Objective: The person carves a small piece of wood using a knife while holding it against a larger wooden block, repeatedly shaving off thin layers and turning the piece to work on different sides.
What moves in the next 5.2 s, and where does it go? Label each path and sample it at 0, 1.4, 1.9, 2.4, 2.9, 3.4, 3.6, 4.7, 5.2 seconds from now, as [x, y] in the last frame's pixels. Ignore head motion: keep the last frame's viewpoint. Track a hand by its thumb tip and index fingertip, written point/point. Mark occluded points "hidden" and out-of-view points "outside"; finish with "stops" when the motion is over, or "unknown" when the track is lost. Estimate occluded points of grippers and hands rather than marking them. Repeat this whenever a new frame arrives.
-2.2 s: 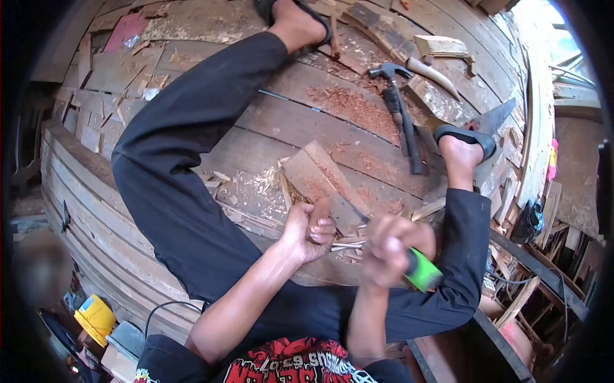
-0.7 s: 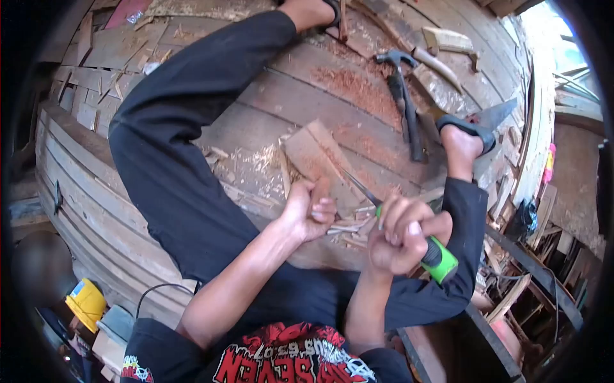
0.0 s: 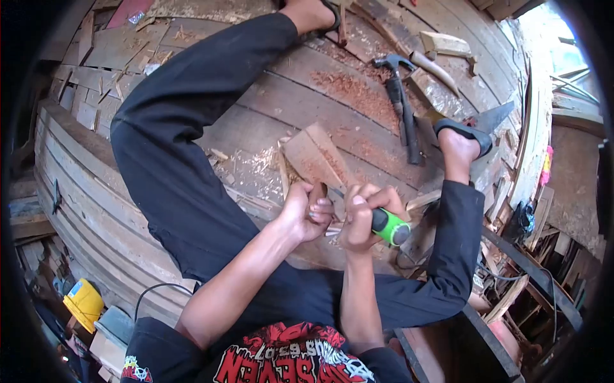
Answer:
green-handled chisel: [369, 215] [385, 218] [402, 215] [376, 208] [358, 208] [404, 225] [394, 218] [383, 207] [382, 212]
right hand: [358, 194]/[369, 210] [379, 209]/[387, 218] [387, 199]/[391, 211] [364, 195]/[375, 211] [350, 194]/[360, 204] [405, 218]/[410, 224] [396, 200]/[399, 214] [370, 188]/[379, 201] [367, 196]/[377, 206]

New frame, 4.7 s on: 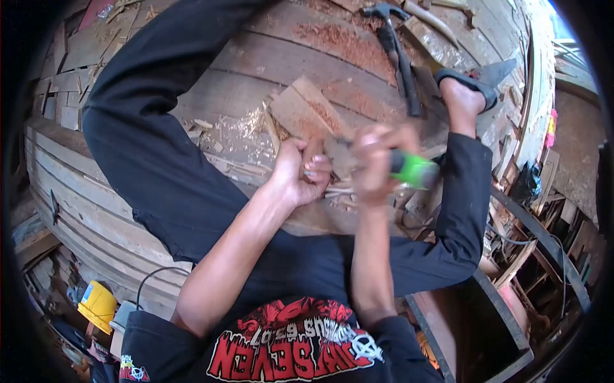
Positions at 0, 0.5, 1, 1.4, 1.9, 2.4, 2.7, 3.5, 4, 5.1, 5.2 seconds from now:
green-handled chisel: [384, 159] [383, 165] [384, 159] [463, 171] [461, 174] [473, 173] [432, 170] [371, 153] [376, 147] [391, 175] [379, 171]
small reddish-brown wood piece: [311, 160] [309, 159] [310, 160] [317, 165] [316, 165] [319, 165] [318, 166] [317, 167] [317, 167] [331, 146] [331, 154]
left hand: [309, 142]/[316, 150] [308, 143]/[319, 146] [309, 145]/[321, 149] [315, 149]/[323, 158] [315, 149]/[322, 157] [316, 150]/[323, 161] [313, 155]/[326, 155] [312, 152]/[325, 159] [316, 153]/[320, 142] [328, 135]/[336, 131] [333, 141]/[333, 135]
right hand: [367, 137]/[379, 153] [363, 147]/[377, 158] [373, 143]/[386, 146] [507, 196]/[502, 190] [470, 160]/[458, 170] [509, 160]/[499, 184] [434, 142]/[433, 157] [358, 128]/[366, 142] [358, 125]/[369, 143] [416, 139]/[408, 150] [404, 136]/[394, 147]

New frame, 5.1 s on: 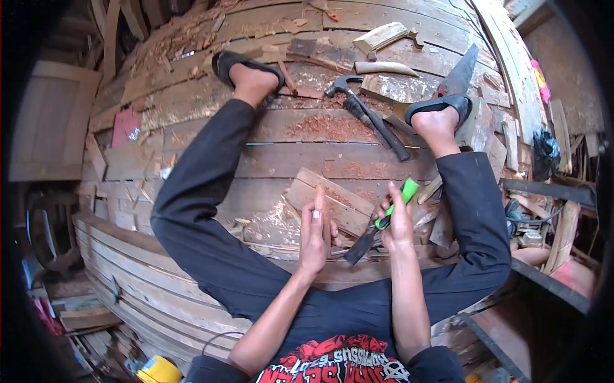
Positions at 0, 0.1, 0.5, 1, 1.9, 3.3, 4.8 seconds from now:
green-handled chisel: [382, 220] [375, 221] [369, 226] [366, 223] [398, 212] [337, 221] [326, 236]
small reddish-brown wood piece: [322, 216] [323, 222] [320, 228] [325, 233] [326, 235] [321, 234] [303, 243]
left hand: [315, 209]/[325, 204] [319, 213]/[322, 208] [324, 220]/[314, 198] [336, 221]/[316, 181] [322, 223]/[332, 228] [318, 220]/[327, 224] [305, 211]/[322, 214]
right hand: [391, 185]/[390, 195] [384, 186]/[382, 197] [367, 191]/[368, 201] [356, 192]/[360, 197] [376, 195]/[386, 213] [324, 204]/[335, 213] [305, 223]/[319, 226]

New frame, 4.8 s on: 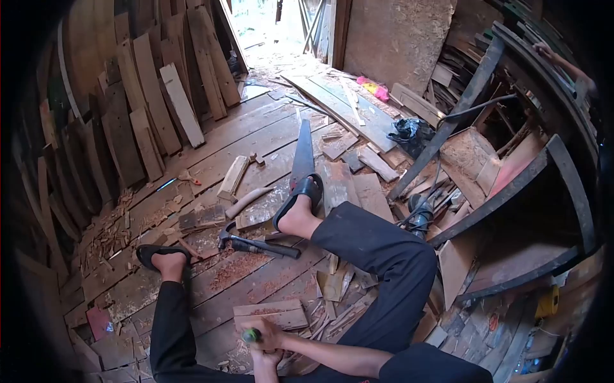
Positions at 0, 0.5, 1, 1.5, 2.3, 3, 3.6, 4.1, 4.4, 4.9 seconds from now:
green-handled chisel: [254, 336] [253, 326] [253, 328] [285, 281] [255, 312] [237, 316] [254, 323] [251, 319] stops
small reddish-brown wood piece: [266, 352] [269, 351] [270, 352] [270, 338] [269, 334] [276, 331] [273, 332] [274, 332] [275, 332] [279, 332]
left hand: [250, 331]/[265, 327] [255, 330]/[260, 333] [249, 333]/[263, 327] [261, 331]/[271, 331] [271, 328]/[276, 334] [278, 328]/[273, 332] [276, 329]/[268, 328] [279, 331]/[266, 326] [279, 330]/[269, 329] [281, 330]/[280, 334]
right hand: [234, 334]/[246, 333] [229, 323]/[243, 327] [241, 331]/[251, 328] [266, 281]/[277, 279] [243, 314]/[256, 314] [236, 314]/[249, 312] [246, 319]/[255, 318] [246, 313]/[253, 311] [255, 307]/[261, 307] [247, 312]/[257, 311]

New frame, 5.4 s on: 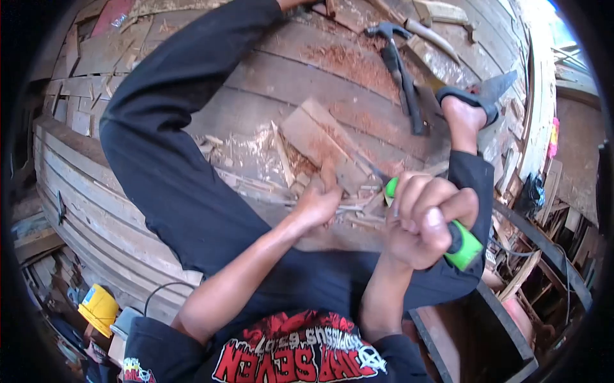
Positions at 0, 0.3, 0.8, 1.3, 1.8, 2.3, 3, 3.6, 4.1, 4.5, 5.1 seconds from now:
green-handled chisel: [418, 211] [387, 196] [414, 206] [402, 199] [370, 187] [376, 187] [357, 175] [421, 200] [387, 185] [367, 182] [419, 221]
left hand: [338, 186]/[336, 187] [344, 184]/[340, 185] [342, 190]/[337, 191] [344, 186]/[342, 192] [346, 187]/[341, 192] [341, 187]/[337, 195] [343, 179]/[332, 166] [337, 178]/[338, 188] [330, 170]/[333, 179] [321, 160]/[336, 172] [318, 169]/[330, 182]
right hand: [430, 211]/[436, 221] [378, 180]/[393, 192] [433, 213]/[438, 225] [403, 188]/[414, 200] [351, 173]/[370, 184] [366, 173]/[381, 185] [359, 162]/[373, 169] [432, 195]/[436, 207] [376, 161]/[383, 182] [360, 163]/[374, 179] [432, 238]/[436, 249]

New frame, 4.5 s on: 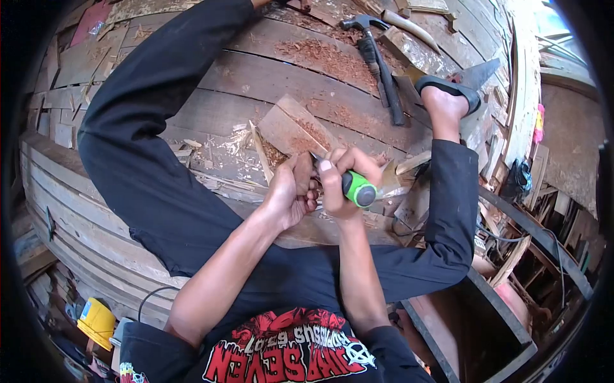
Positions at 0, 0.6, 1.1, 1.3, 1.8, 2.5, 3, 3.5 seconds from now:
green-handled chisel: [342, 178] [395, 218] [345, 201] [371, 231] [349, 193] [393, 200] [329, 181] [362, 188]
right hand: [334, 160]/[350, 175] [409, 236]/[416, 245] [328, 197]/[350, 205] [373, 265]/[395, 259] [343, 196]/[362, 209] [403, 213]/[413, 218] [321, 174]/[340, 186] [354, 184]/[375, 197]

